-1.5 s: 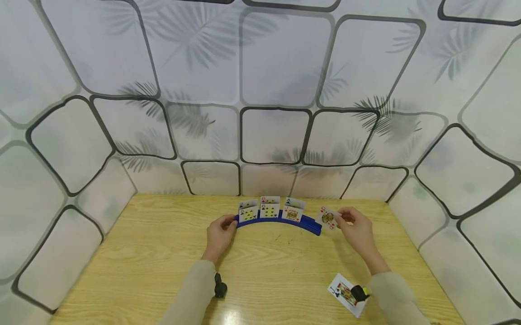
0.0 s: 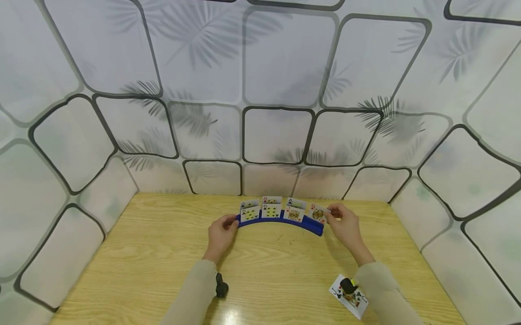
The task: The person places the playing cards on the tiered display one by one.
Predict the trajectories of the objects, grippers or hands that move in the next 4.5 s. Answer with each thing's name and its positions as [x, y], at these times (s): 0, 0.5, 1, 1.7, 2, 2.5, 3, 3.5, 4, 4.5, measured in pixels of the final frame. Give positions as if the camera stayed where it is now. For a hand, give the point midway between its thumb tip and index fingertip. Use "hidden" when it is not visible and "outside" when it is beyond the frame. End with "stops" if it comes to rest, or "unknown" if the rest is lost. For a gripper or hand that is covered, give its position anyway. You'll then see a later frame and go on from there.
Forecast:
right hand: [325, 212] [324, 212] [327, 214] [337, 232] [339, 241] [341, 261] [339, 278] [336, 281] stops

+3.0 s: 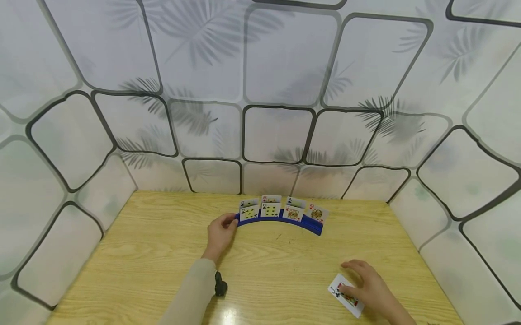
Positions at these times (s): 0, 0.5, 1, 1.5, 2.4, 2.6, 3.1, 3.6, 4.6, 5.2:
jack of clubs playing card: [348, 295] [344, 294] [345, 293] [344, 293] [342, 293] [343, 295] [343, 289] [334, 263] [321, 227] [315, 221]
right hand: [338, 277] [335, 280] [335, 280] [334, 281] [334, 280] [335, 281] [337, 272] [339, 249] [329, 222] [324, 219]

